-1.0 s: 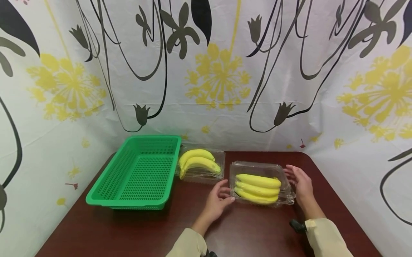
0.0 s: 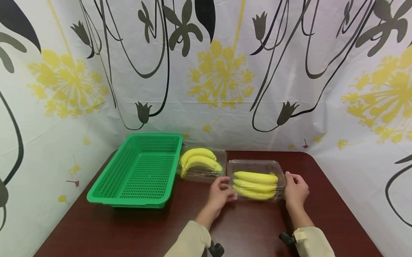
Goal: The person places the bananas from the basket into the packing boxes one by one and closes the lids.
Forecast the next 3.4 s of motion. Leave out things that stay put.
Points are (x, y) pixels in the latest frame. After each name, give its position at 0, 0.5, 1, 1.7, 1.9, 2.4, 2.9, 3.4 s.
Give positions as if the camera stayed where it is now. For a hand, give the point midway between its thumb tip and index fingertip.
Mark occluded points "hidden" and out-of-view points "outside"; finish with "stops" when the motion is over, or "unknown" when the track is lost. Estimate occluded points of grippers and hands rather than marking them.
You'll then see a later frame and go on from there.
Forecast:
right hand: (292, 174) (290, 176) (292, 178) (290, 181) (290, 181) (290, 182) (290, 181) (291, 179)

